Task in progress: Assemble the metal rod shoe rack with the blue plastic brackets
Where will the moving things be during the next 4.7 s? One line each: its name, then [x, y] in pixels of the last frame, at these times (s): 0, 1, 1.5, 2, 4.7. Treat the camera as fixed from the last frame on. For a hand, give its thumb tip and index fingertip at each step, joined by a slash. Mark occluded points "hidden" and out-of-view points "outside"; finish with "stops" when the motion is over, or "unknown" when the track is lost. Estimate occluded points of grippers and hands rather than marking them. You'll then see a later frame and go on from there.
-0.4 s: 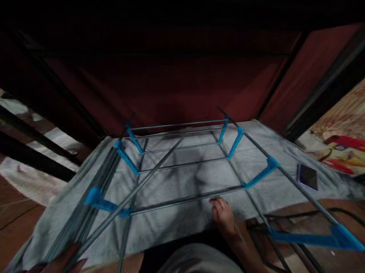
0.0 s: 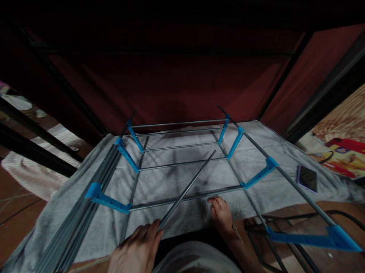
grey metal rod: hidden [173, 178] [179, 173] stops

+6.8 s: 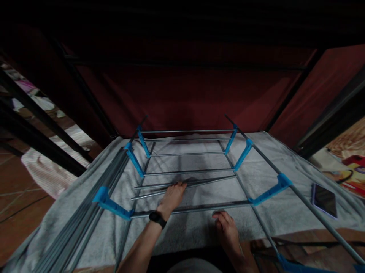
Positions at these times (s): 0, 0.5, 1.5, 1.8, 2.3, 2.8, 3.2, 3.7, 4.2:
grey metal rod: [186, 186] [178, 181] [178, 178] [180, 184] [182, 188] [174, 177] [177, 169] [173, 174] [180, 168]
left hand: [181, 191]/[187, 186] [180, 181]/[182, 177] [184, 178]/[186, 173] [187, 183]/[189, 179] [189, 187]/[191, 184] [183, 178]/[190, 171] [187, 168]/[188, 163] [183, 170]/[188, 164] [194, 163]/[195, 160]
right hand: [220, 222]/[213, 219] [221, 220]/[213, 217] [218, 217]/[213, 217] [218, 217]/[212, 217] [218, 218]/[213, 216] [221, 222]/[214, 219] [220, 222]/[213, 219] [222, 214]/[216, 216] [226, 204]/[221, 203]

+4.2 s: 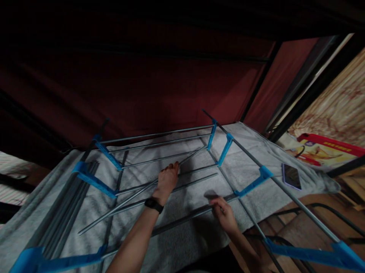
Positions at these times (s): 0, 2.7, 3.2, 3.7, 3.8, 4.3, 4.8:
grey metal rod: [161, 177] [166, 149] [165, 149] [164, 153] stops
left hand: [177, 169]/[178, 164] [177, 150]/[183, 148] [178, 150]/[183, 148] [176, 152]/[182, 150] [176, 153]/[182, 152] [176, 154]/[182, 149] [167, 158]/[169, 156]

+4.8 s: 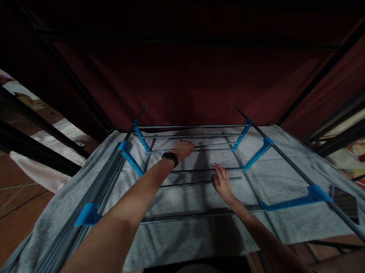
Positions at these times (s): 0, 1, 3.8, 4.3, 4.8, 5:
grey metal rod: [191, 146] [194, 150] [197, 159] [194, 158] stops
metal shoe rack frame with blue brackets: [193, 171] [193, 171] [201, 187] stops
left hand: [191, 150]/[193, 149] [125, 162]/[122, 153] [145, 167]/[146, 158] unknown
right hand: [217, 178]/[214, 168] [254, 182]/[262, 173] [154, 168]/[149, 168] [147, 167]/[147, 165] stops

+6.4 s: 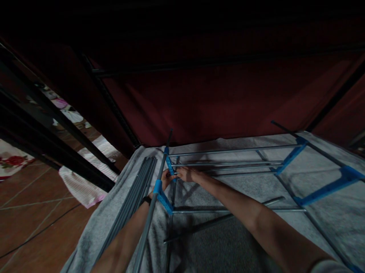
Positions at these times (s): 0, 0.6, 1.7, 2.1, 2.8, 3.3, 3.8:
right hand: [177, 176]/[177, 177] [178, 177]/[179, 178] [178, 177]/[179, 178] [176, 177]/[178, 178] [198, 178]/[192, 174] [201, 174]/[194, 173] [199, 173]/[193, 171]

